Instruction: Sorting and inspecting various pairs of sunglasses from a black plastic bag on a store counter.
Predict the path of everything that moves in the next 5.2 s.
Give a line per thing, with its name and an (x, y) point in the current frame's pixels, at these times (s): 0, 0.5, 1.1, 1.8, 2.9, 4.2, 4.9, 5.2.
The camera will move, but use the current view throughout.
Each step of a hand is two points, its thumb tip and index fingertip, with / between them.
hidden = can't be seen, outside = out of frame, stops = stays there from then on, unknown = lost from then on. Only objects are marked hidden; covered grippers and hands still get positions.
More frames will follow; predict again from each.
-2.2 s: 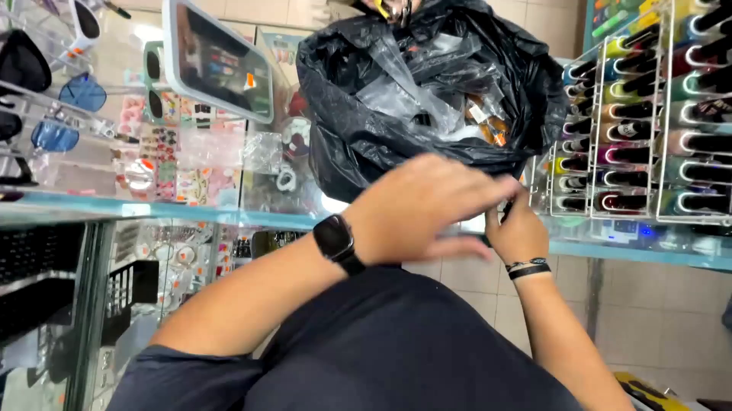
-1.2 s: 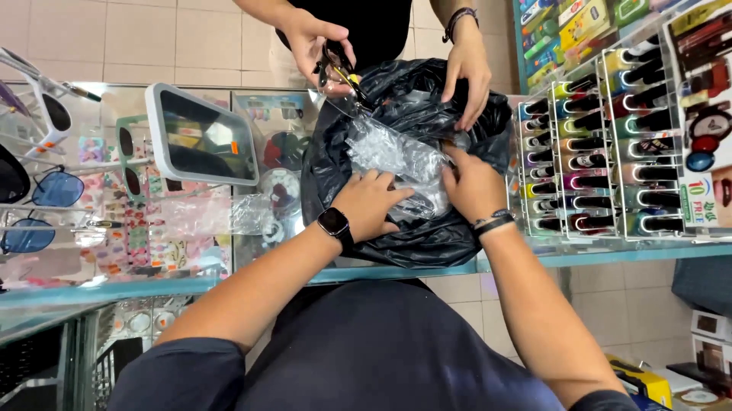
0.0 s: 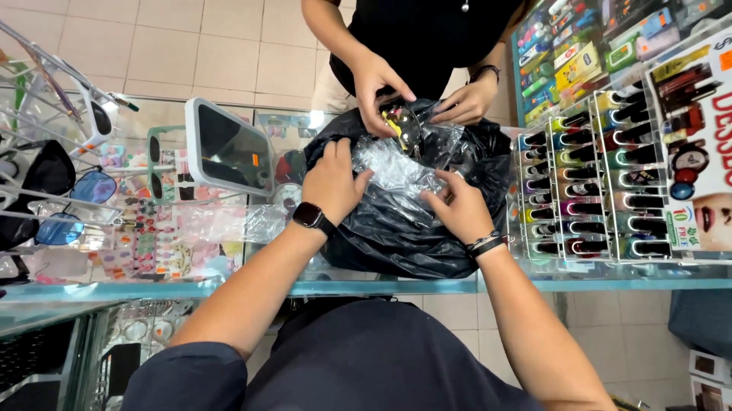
bundle of clear plastic packets: (400, 169) (405, 186) (402, 194) (397, 179) (422, 200) (391, 212) (402, 195) (407, 188)
left hand: (369, 172)/(348, 144) (393, 193)/(399, 188) (394, 206)/(408, 179) (371, 148)/(376, 120) (383, 230)/(381, 197) (367, 291)/(357, 226) (386, 238)/(413, 220) (370, 278)/(374, 249)
right hand: (425, 195)/(436, 175) (395, 214)/(411, 154) (392, 208)/(407, 172) (395, 171)/(425, 142) (508, 154)/(471, 136) (427, 288)/(404, 234) (407, 229)/(411, 239) (395, 270)/(411, 211)

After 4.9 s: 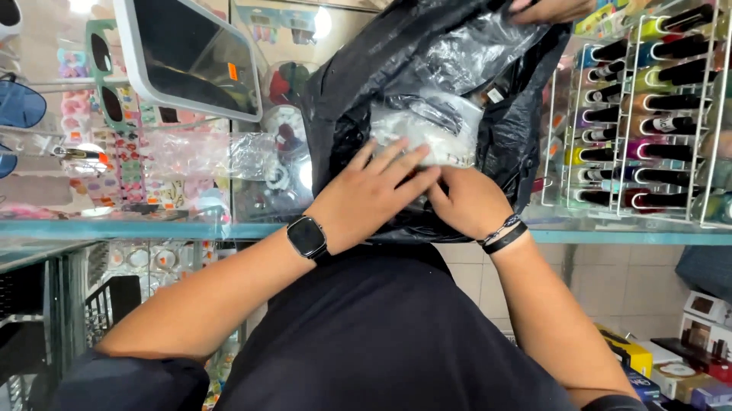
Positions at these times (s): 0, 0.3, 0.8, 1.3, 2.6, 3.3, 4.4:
bundle of clear plastic packets: (426, 131) (432, 119) (432, 120) (424, 115) (433, 150) stops
clear-framed sunglasses with green lenses: hidden hidden hidden hidden (574, 150) (609, 63) hidden
left hand: (400, 185)/(437, 164) (379, 227)/(385, 194) (385, 188)/(361, 189) (371, 168)/(390, 144) (552, 109)/(515, 151) outside (249, 199)/(254, 211)
right hand: (428, 174)/(431, 185) (408, 221)/(433, 150) (439, 219)/(438, 158) (397, 189)/(415, 179) (675, 38)/outside outside unknown

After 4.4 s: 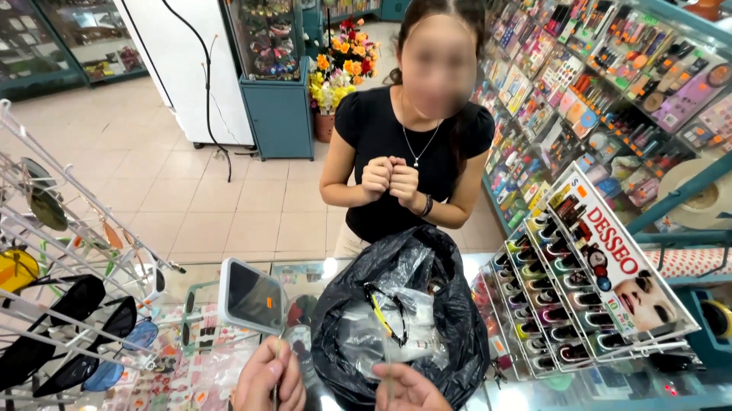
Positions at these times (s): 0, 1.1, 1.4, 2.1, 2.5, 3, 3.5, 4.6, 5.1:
clear-framed sunglasses with green lenses: hidden (447, 195) (502, 76) (467, 54) (450, 58) (438, 66) (443, 73) stops
left hand: (283, 358)/(284, 368) (368, 119)/(399, 90) (386, 42)/(332, 71) (388, 38)/(395, 29) (379, 48)/(379, 54) (373, 63)/(386, 41) (382, 140)/(373, 103) outside outside

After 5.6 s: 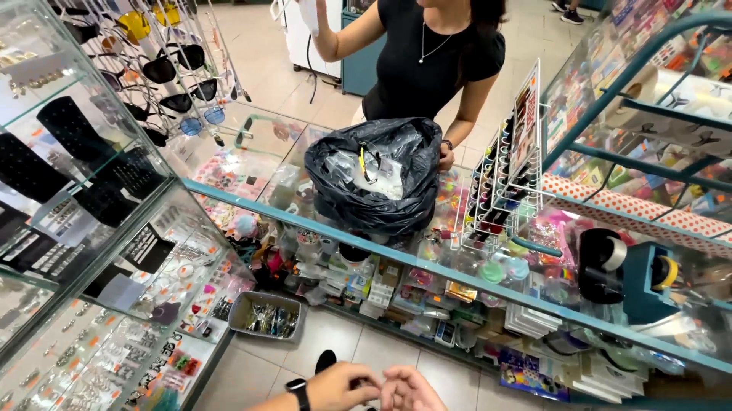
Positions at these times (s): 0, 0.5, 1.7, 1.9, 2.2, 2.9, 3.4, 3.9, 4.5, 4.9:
left hand: (376, 387)/(379, 389) (393, 382)/(416, 379) (303, 261)/(302, 267) (298, 258)/(298, 259) (302, 245)/(310, 252) (353, 216)/(358, 218) (387, 223)/(388, 226) (420, 223)/(414, 197) (413, 221)/(423, 211) (391, 202)/(403, 193)

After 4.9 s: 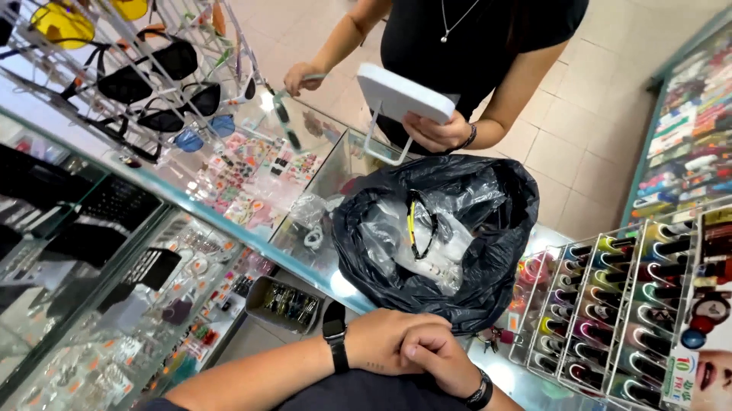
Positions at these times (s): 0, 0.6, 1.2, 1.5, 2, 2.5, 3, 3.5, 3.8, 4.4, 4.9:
black plastic bag: (436, 240) (436, 240) (436, 240) (436, 240) (436, 240) (436, 240) (436, 240) (430, 236) (440, 229) (427, 240) (423, 247)
dark brown sunglasses: hidden hidden hidden hidden hidden hidden hidden hidden hidden (402, 285) (412, 307)
left hand: (431, 360)/(452, 328) (366, 325)/(407, 304) (338, 316)/(382, 293) (333, 311)/(378, 286) (330, 302)/(371, 273) (338, 211)/(365, 174) (367, 66)/(374, 9) (392, 265)/(405, 268) (376, 281)/(397, 256) (364, 293)/(395, 260) (387, 301)/(400, 286)
right hand: (403, 341)/(403, 363) (356, 305)/(350, 324) (325, 298)/(321, 314) (321, 295)/(317, 310) (317, 283)/(314, 298) (319, 276)/(319, 289) (341, 287)/(339, 299) (404, 275)/(419, 262) (412, 289)/(449, 270) (413, 315)/(445, 293) (418, 337)/(428, 328)

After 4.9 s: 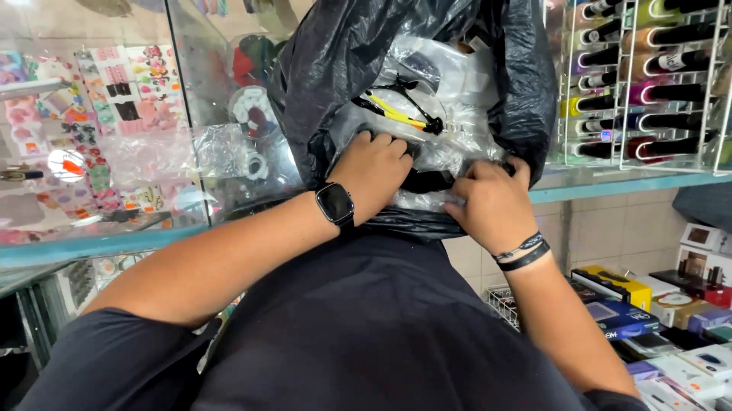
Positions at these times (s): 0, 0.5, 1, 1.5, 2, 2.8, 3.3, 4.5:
black plastic bag: (414, 108) (422, 105) (447, 95) stops
bundle of clear plastic packets: (426, 108) (457, 101) stops
dark brown sunglasses: (428, 182) (437, 173) (446, 182) (446, 181) (443, 158) (380, 134) (434, 143) (315, 212)
small clear plastic sleeve: hidden hidden hidden hidden (431, 160) (357, 142) (273, 174) (77, 205)
left hand: (393, 189)/(399, 165) (397, 190)/(401, 165) (437, 186)/(428, 169) (431, 181)/(433, 175) (398, 160)/(411, 167) (377, 207)/(367, 180) (245, 174)/(228, 173) (261, 187)/(272, 166)
right hand: (450, 208)/(456, 192) (442, 225)/(476, 179) (471, 205)/(473, 208) (475, 187)/(485, 167) (500, 156)/(505, 140) (400, 147)/(387, 148) (462, 144)/(444, 159) (432, 223)/(344, 168)

